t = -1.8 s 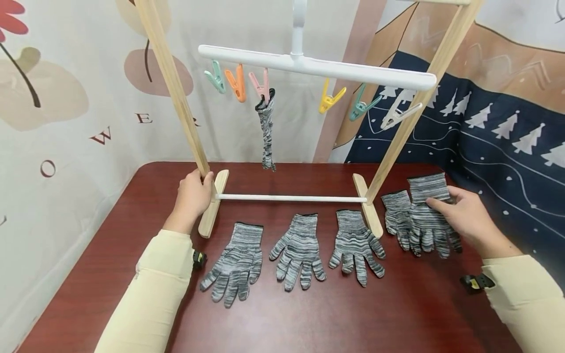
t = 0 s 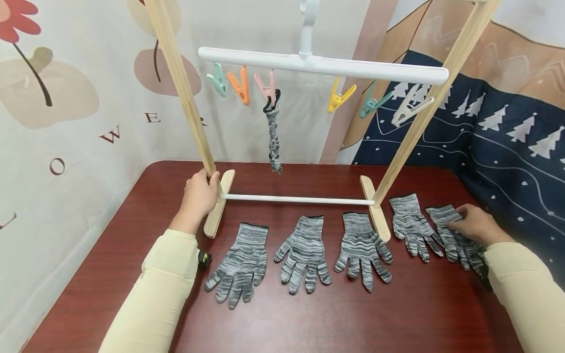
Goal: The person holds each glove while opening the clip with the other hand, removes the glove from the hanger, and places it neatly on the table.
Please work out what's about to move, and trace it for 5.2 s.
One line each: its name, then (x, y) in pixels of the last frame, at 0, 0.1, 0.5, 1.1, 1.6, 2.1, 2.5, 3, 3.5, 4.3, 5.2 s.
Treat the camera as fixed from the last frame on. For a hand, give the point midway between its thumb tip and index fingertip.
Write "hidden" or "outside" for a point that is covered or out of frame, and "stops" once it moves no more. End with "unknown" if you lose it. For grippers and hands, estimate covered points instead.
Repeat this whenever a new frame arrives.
gray striped knit glove: (274, 133) (274, 133) (274, 133) (274, 133) (274, 133) (274, 133) (274, 133) (271, 138) (274, 150) (283, 160) (283, 166)
left hand: (208, 174) (207, 174) (207, 174) (208, 174) (208, 173) (207, 175) (208, 176) (207, 176) (208, 174) (208, 173) (228, 147)

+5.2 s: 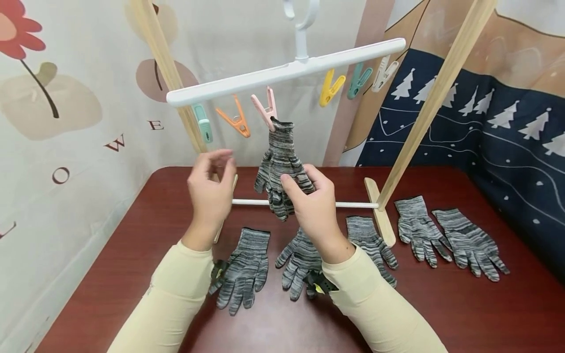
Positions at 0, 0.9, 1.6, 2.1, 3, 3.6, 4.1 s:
gray striped knit glove: (282, 170) (282, 164) (281, 172) (281, 178) (275, 187) (273, 189) (292, 190)
pink clothes clip: (267, 109) (265, 109) (264, 110) (258, 109) (254, 100) stops
white plastic clip hanger: (302, 68) (297, 69) (291, 71) (285, 68) stops
left hand: (225, 152) (260, 94) (255, 93) (248, 93) (191, 141) (209, 164) (208, 166)
right hand: (275, 174) (278, 175) (277, 180) (276, 182) (267, 188) (264, 187) (285, 183)

